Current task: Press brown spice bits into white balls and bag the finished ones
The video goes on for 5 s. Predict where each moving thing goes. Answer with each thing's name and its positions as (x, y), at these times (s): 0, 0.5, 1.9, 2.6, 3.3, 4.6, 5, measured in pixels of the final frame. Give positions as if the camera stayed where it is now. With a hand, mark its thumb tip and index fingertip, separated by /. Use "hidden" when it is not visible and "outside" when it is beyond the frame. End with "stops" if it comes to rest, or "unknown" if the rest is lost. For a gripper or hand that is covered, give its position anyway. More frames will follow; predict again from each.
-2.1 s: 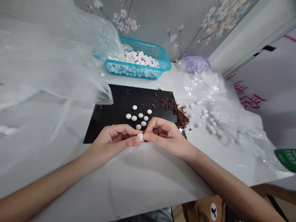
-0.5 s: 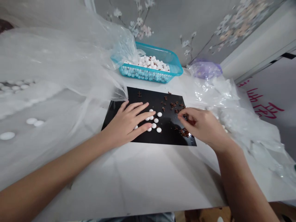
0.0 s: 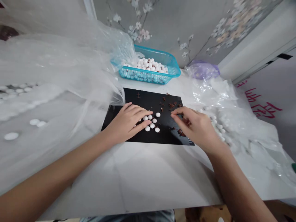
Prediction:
white ball: hidden (155, 127) (154, 132) (154, 134) stops
left hand: (149, 122)/(151, 115) (155, 130)/(154, 127) (157, 138)/(156, 135) (159, 139)/(157, 136) (157, 141)/(156, 137) (158, 139)/(153, 137) (157, 139)/(151, 138)
right hand: (176, 116)/(173, 117) (168, 119)/(168, 120) (161, 131)/(160, 132) (160, 133)/(158, 135) (159, 142)/(156, 135) (158, 138)/(154, 133) (158, 139)/(153, 136)

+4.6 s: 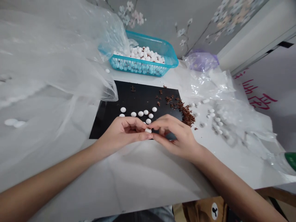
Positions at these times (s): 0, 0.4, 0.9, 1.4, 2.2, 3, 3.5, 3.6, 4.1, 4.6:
white ball: (148, 131) (148, 132) (145, 136) hidden hidden hidden hidden hidden hidden hidden
handful of white balls: (141, 114) (141, 114) (141, 114) (141, 114) (145, 101) (146, 121) (143, 80) (145, 44) hidden hidden
left hand: (154, 136)/(149, 134) (153, 137)/(147, 136) (148, 139)/(142, 137) (134, 129)/(138, 108) (153, 103)/(147, 105) (156, 102)/(149, 116) (159, 54)/(154, 73) (158, 17)/(153, 42) (150, 34)/(146, 33) (144, 32)/(141, 43)
right hand: (155, 135)/(149, 131) (154, 137)/(148, 133) (153, 138)/(151, 128) (167, 109)/(168, 103) (172, 109)/(169, 104) (160, 117)/(153, 113) (167, 116)/(163, 111) (165, 115)/(160, 113) (161, 116)/(154, 117) (162, 116)/(156, 118)

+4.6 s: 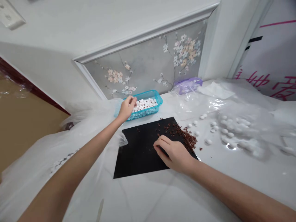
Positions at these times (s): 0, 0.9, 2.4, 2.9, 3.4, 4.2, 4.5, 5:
white ball: hidden (156, 145) (154, 145) (155, 145) (154, 145) (154, 146) (154, 148) (149, 138)
left hand: (134, 100)/(136, 104) (157, 146)/(158, 143) (155, 146)/(152, 142) (155, 147)/(153, 147) (155, 147)/(154, 146) (154, 146)/(153, 149) (154, 147)/(154, 149) (148, 138)/(150, 137)
right hand: (158, 147)/(156, 150) (181, 129)/(180, 130) (162, 138)/(158, 136) (161, 141)/(158, 138) (160, 144)/(159, 146) (158, 149)/(159, 149) (159, 151)/(160, 151) (170, 127)/(174, 129)

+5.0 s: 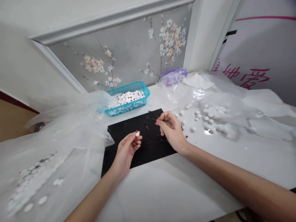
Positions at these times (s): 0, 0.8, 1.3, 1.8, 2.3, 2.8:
large translucent plastic bag: (53, 154) (53, 154) (53, 154) (53, 154) (53, 154) (49, 148)
left hand: (135, 133)/(138, 132) (116, 97)/(115, 94) (118, 114)/(118, 111) (117, 105)/(115, 107) (119, 108)/(118, 109) (99, 96)/(96, 96)
right hand: (158, 120)/(162, 121) (160, 119)/(163, 118) (155, 127)/(158, 125) stops

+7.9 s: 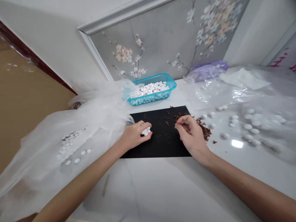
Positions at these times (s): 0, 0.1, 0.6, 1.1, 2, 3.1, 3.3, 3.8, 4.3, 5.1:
handful of white balls: (146, 131) (146, 133) (146, 131) (149, 131) (138, 133) stops
white ball: hidden hidden hidden hidden hidden (129, 132) (163, 147) (162, 135) stops
left hand: (150, 133)/(150, 129) (150, 134)/(150, 130) (150, 137)/(154, 127) (146, 134)/(151, 131) (134, 126)/(140, 127) (132, 134)/(129, 134) (161, 147)/(160, 142) (161, 134)/(160, 139) stops
right hand: (176, 124)/(180, 125) (177, 123)/(180, 124) (188, 114)/(190, 113) (188, 120)/(183, 119) (184, 118)/(182, 119) (174, 131)/(172, 135) (170, 136)/(168, 138) (169, 135)/(168, 137) (168, 135)/(167, 137) (165, 138)/(167, 140)

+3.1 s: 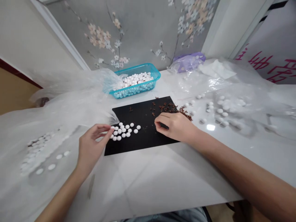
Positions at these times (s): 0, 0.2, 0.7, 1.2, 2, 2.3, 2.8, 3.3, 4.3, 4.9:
white ball: (112, 128) (149, 139) (147, 127) (148, 128) (146, 127) (149, 130) (154, 135) stops
left hand: (116, 130)/(113, 130) (147, 140)/(146, 135) (146, 126)/(146, 131) (146, 126)/(146, 131) (145, 126)/(145, 132) (148, 130)/(147, 134) (154, 136)/(155, 135) (141, 135)/(142, 128) (146, 130)/(145, 130) (147, 131)/(145, 132)
right hand: (159, 122)/(157, 126) (156, 127)/(154, 130) (155, 126)/(153, 129) (154, 126)/(152, 128) (151, 130)/(152, 131) (153, 132)/(155, 133) (171, 115)/(171, 116) (172, 110)/(170, 114) (157, 125)/(156, 127) (161, 122)/(158, 124)

